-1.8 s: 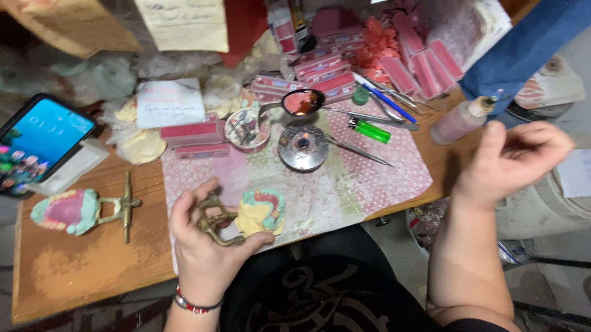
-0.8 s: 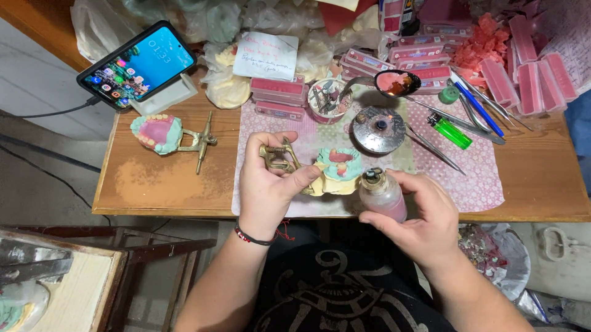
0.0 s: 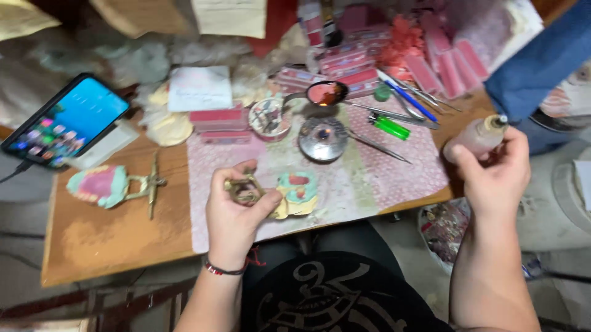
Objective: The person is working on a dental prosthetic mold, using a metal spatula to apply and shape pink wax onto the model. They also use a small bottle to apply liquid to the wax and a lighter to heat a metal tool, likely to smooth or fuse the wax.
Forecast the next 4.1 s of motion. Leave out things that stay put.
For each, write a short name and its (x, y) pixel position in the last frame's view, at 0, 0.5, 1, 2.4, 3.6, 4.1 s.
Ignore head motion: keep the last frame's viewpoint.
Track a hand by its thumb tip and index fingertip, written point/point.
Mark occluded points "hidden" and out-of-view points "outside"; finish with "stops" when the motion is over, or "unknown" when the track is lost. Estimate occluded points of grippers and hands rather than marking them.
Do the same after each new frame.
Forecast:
small plastic bottle of pink liquid: (476, 140) (489, 138) stops
long metal wax spatula: hidden hidden hidden (360, 181) (355, 186) (353, 193)
left hand: (278, 195)/(243, 183) (274, 194)/(241, 175) (269, 188)/(257, 177) (264, 180)/(249, 177) stops
right hand: (454, 147)/(490, 130) (438, 131)/(442, 137) (434, 97)/(437, 92) (311, 184)/(324, 185) (304, 187)/(316, 187) (299, 190)/(311, 190)

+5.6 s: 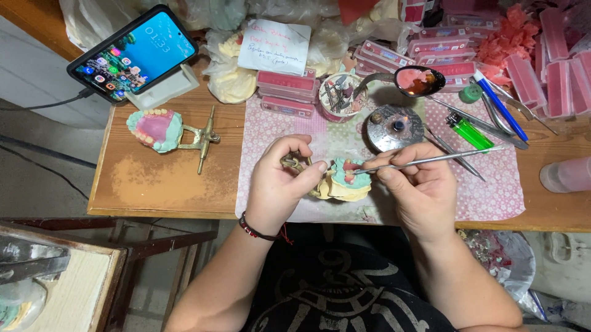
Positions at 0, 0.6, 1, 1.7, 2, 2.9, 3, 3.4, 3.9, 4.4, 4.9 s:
green and yellow dental model on brass articulator: (340, 180) (342, 183) (342, 185) (325, 194) (329, 195) (335, 180) stops
small plastic bottle of pink liquid: (567, 175) (567, 175) (567, 175) (567, 175) (567, 175) (385, 208) (383, 208) (402, 201) (577, 161) (561, 161) (561, 161)
long metal wax spatula: (429, 160) (524, 67) (546, 39) (555, 243) outside (411, 227) (409, 225) (427, 224) (570, 190) outside (439, 191)
left hand: (323, 166)/(308, 157) (322, 171)/(312, 161) (322, 172)/(314, 163) (309, 166)/(319, 145) (342, 163)/(310, 149) (339, 137)/(312, 136) (338, 137)/(312, 136) (335, 137)/(312, 136) (333, 140)/(315, 148) (334, 142)/(324, 145) (341, 145)/(316, 140)
right hand: (378, 170)/(396, 161) (471, 72)/(499, 67) (474, 58)/(498, 60) (575, 193)/(555, 179) outside/(566, 181) (362, 233)/(391, 188) (361, 230)/(388, 190) (381, 227)/(414, 183) (552, 161)/outside outside (377, 191)/(379, 183)

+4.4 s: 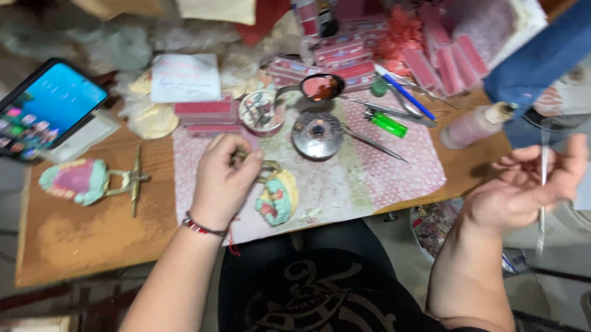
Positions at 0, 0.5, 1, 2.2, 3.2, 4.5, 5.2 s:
long metal wax spatula: (543, 189) (355, 180) (354, 175) (353, 176) (351, 184) (348, 190) (355, 180)
right hand: (571, 191)/(578, 139) (305, 192)/(304, 184) (301, 192)/(315, 184) (299, 192)/(314, 187) (296, 198)/(311, 193) (301, 196)/(319, 192) (297, 194)/(310, 191)

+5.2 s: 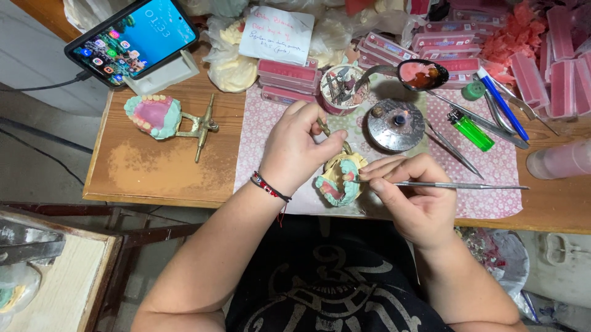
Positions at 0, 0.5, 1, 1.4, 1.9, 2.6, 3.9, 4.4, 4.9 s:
long metal wax spatula: (443, 185) (441, 171) (438, 165) (438, 165) (438, 161) (507, 138) (512, 129) (441, 185) (445, 182)
right hand: (371, 183)/(386, 184) (374, 179)/(391, 175) (372, 180)/(387, 176) (372, 180)/(385, 178) (374, 179)/(388, 177) (429, 143)/(452, 138) (443, 134)/(464, 129) (380, 189)/(400, 186) (372, 189)/(389, 186)

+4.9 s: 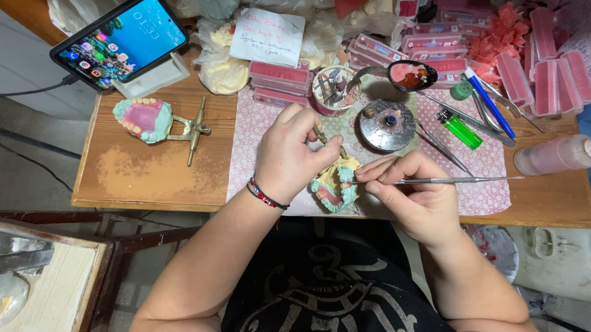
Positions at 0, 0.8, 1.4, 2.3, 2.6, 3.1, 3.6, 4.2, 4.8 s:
long metal wax spatula: (436, 181) (437, 187) (417, 222) (406, 221) (410, 222) (408, 226) (409, 226) (443, 215) (425, 197)
left hand: (338, 140)/(313, 139) (337, 139)/(314, 136) (335, 137)/(316, 128) (336, 137)/(316, 127) (340, 169)/(326, 124) (337, 182)/(329, 127) (338, 183)/(328, 130) (335, 185)/(326, 132) (337, 190)/(325, 134)
right hand: (366, 190)/(382, 186) (363, 189)/(378, 186) (391, 195)/(374, 185) (385, 200)/(373, 197) (392, 198)/(377, 197) (387, 203)/(374, 203) (388, 201)/(375, 203) (417, 192)/(386, 167) (368, 195)/(385, 194)

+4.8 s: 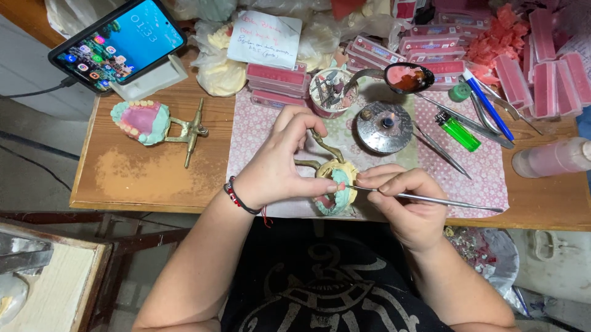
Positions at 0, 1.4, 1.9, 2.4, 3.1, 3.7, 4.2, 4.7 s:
long metal wax spatula: (423, 198) (418, 195) (413, 198) (416, 198) (419, 200) (502, 111) (531, 63) (462, 189)
left hand: (335, 190)/(324, 134) (336, 192)/(324, 136) (336, 191)/(324, 136) (335, 191)/(323, 136) (335, 191)/(324, 137) (330, 174)/(324, 136) (330, 164)/(317, 125) (331, 165)/(317, 126)
right hand: (367, 196)/(383, 195) (368, 196)/(386, 194) (365, 196)/(382, 195) (362, 195)/(380, 196) (369, 194)/(389, 196) (455, 103)/(483, 103) (457, 64)/(481, 64) (435, 163)/(424, 148)

